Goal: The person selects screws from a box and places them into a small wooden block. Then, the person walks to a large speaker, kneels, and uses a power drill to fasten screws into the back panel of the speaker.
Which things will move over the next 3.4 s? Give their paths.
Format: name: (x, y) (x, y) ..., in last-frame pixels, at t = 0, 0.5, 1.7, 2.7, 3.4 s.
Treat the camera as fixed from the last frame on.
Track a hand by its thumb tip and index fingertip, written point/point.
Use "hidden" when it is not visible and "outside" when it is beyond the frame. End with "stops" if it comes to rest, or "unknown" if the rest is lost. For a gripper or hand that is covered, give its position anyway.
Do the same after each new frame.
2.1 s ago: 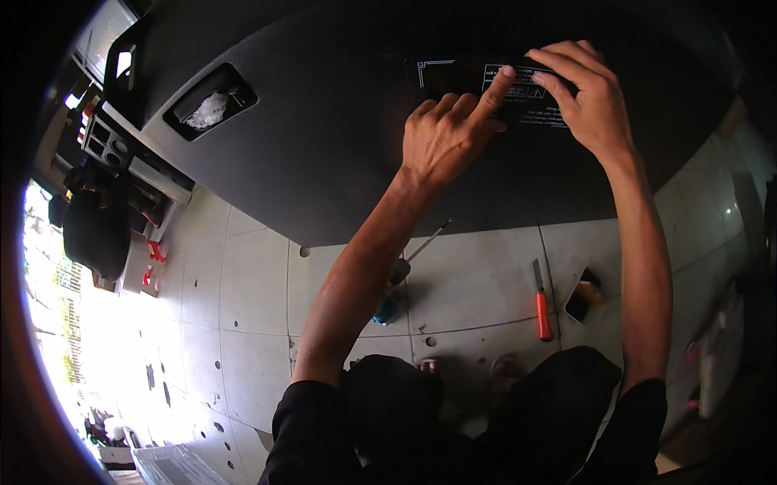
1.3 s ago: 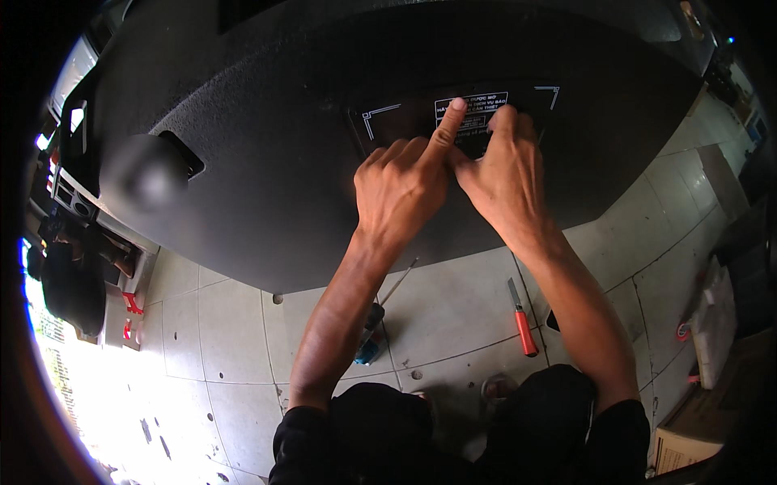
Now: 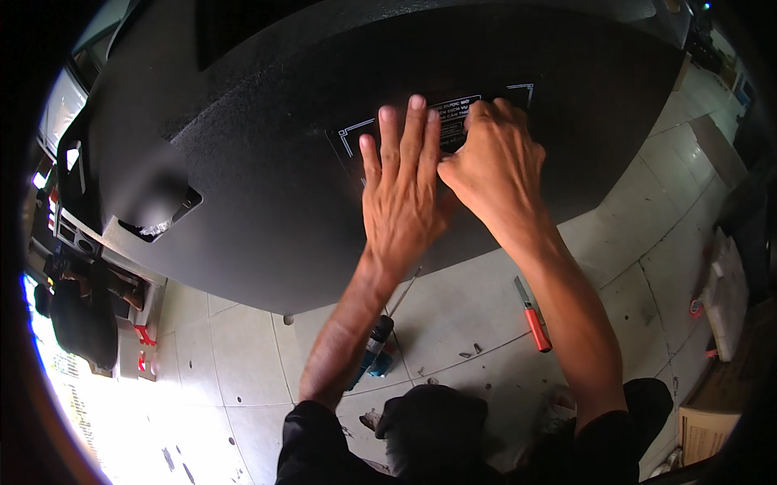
blue cordless drill: (376, 347) (376, 347) (376, 347) (362, 355) (635, 368)
black plate with white warning text: (437, 139) (438, 139) (403, 155) (384, 140) (427, 132)
left hand: (450, 188)/(436, 120) (467, 176)/(433, 108) (465, 172)/(420, 100) (426, 130)/(434, 98) (466, 168)/(424, 94)
right hand: (451, 147)/(476, 130) (458, 120)/(485, 102) (569, 474)/(461, 447) (350, 380)/(351, 356) (606, 391)/(618, 371)

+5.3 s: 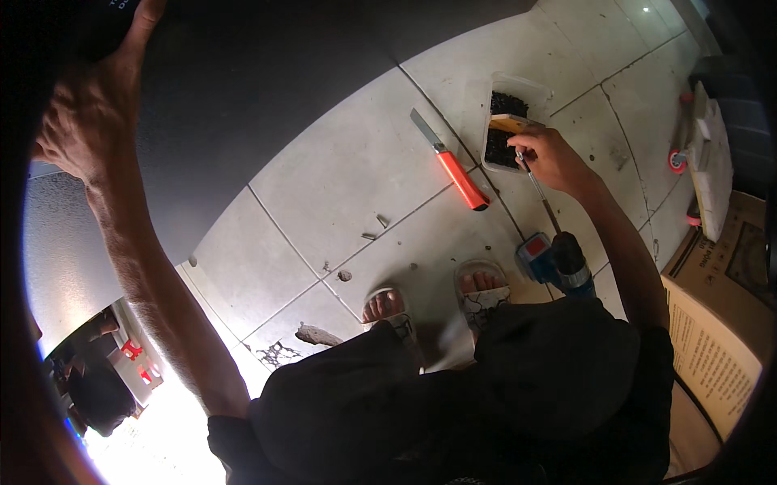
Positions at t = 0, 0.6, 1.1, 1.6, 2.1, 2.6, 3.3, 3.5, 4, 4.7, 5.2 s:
blue cordless drill: (573, 272) (573, 272) (573, 272) (573, 272) (573, 272) (573, 272) (573, 272) (573, 272) (630, 242) hidden hidden
right hand: (524, 155)/(513, 144) (521, 139)/(515, 132) (521, 137)/(518, 129) (569, 154)/(559, 151) unknown

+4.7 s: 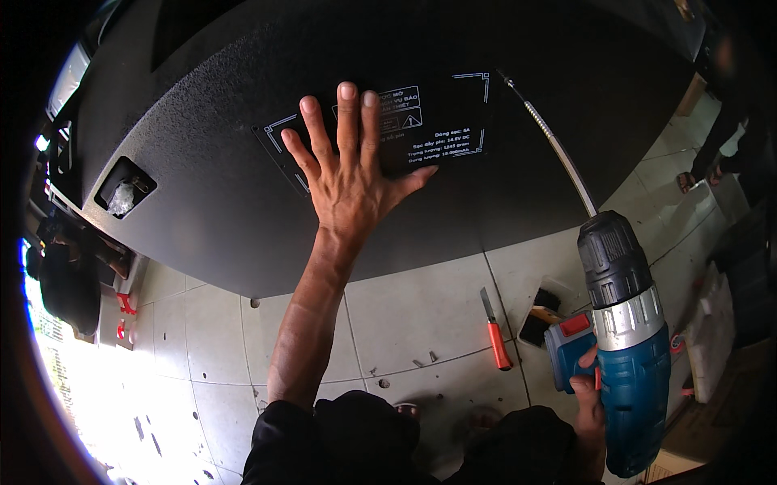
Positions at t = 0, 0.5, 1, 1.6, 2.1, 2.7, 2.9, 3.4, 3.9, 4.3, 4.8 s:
blue cordless drill: (628, 333) (624, 329) (626, 327) (635, 328) (625, 330) (629, 329) (631, 327) (630, 321) (625, 309) (637, 297) (608, 301)
right hand: (579, 377)/(601, 345) (575, 372)/(597, 342) (572, 372)/(598, 342) (571, 370)/(601, 341) (573, 375)/(602, 349) (578, 375)/(605, 349) (581, 377)/(607, 350) (578, 374)/(604, 347) (577, 368)/(603, 338) (585, 366)/(610, 335) (592, 339)/(615, 307)

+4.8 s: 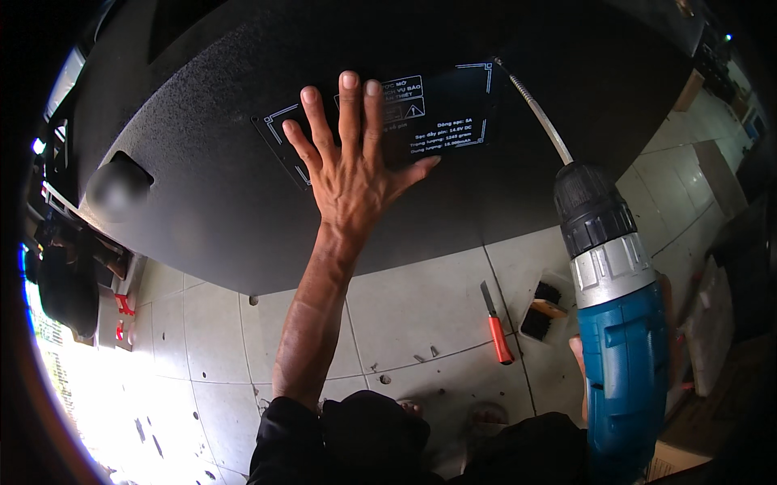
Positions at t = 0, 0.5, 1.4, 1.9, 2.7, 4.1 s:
blue cordless drill: (614, 291) (640, 315) (648, 400) (648, 415) (653, 412) (615, 365)
black plate with white warning text: (386, 124) (377, 125) (389, 120) (398, 113) (391, 126) (391, 126)
left hand: (436, 169)/(373, 88) (428, 172)/(365, 90) (430, 167)/(372, 83) (431, 165)/(371, 82) (530, 321)/(529, 319) (415, 315)/(422, 300)
right hand: (596, 331)/(619, 298) (633, 350)/(648, 329) (620, 408)/(632, 396) (610, 413)/(626, 398) (625, 419)/(638, 402) (596, 399)/(599, 366)

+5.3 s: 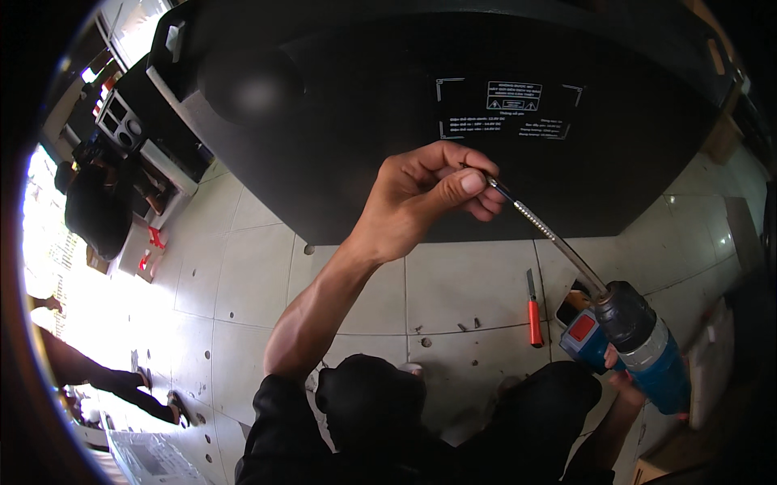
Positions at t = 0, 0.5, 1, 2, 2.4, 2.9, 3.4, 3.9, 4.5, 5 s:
blue cordless drill: (643, 349) (655, 347) (634, 348) (563, 325) (550, 310) (544, 307) (541, 306) (522, 307) (497, 298) (492, 290)
small black screw: (469, 167) (535, 116) (504, 144) (452, 75) (455, 77) (454, 77) (454, 77) (448, 78) (439, 76) (438, 75)
left hand: (473, 173)/(491, 170) (481, 176)/(482, 130) (452, 153)/(454, 95) (461, 151)/(460, 98) unknown
right hand: (638, 359)/(620, 340) (612, 376)/(623, 335) (590, 368)/(605, 335) (552, 336)/(606, 312) (538, 312)/(593, 286) (532, 311)/(582, 279) (529, 312)/(574, 276) (515, 320)/(558, 276) (496, 313)/(525, 260) (493, 312)/(512, 260)

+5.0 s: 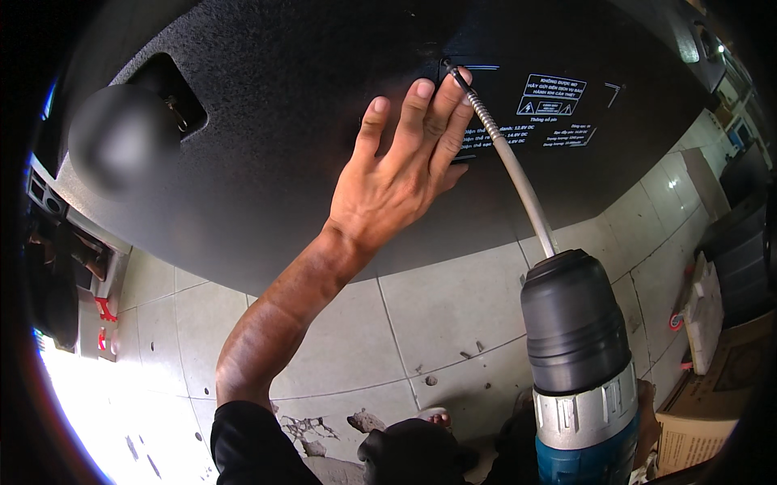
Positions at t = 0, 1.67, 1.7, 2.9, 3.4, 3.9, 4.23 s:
blue cordless drill: (583, 400) (586, 398) (581, 398) (670, 368) (659, 363) (651, 372) (630, 365)
left hand: (454, 165)/(466, 100) (454, 175)/(463, 112) (451, 175)/(461, 113) (546, 276)/(538, 256) (573, 308)/(573, 303) (563, 309)/(562, 303) (586, 293)/(580, 292)
right hand: (576, 412)/(619, 373) (582, 400)/(601, 379) (580, 401)/(598, 381) (645, 389)/(656, 371) (644, 376)/(650, 363) (640, 382)/(646, 368) (613, 380)/(623, 365)

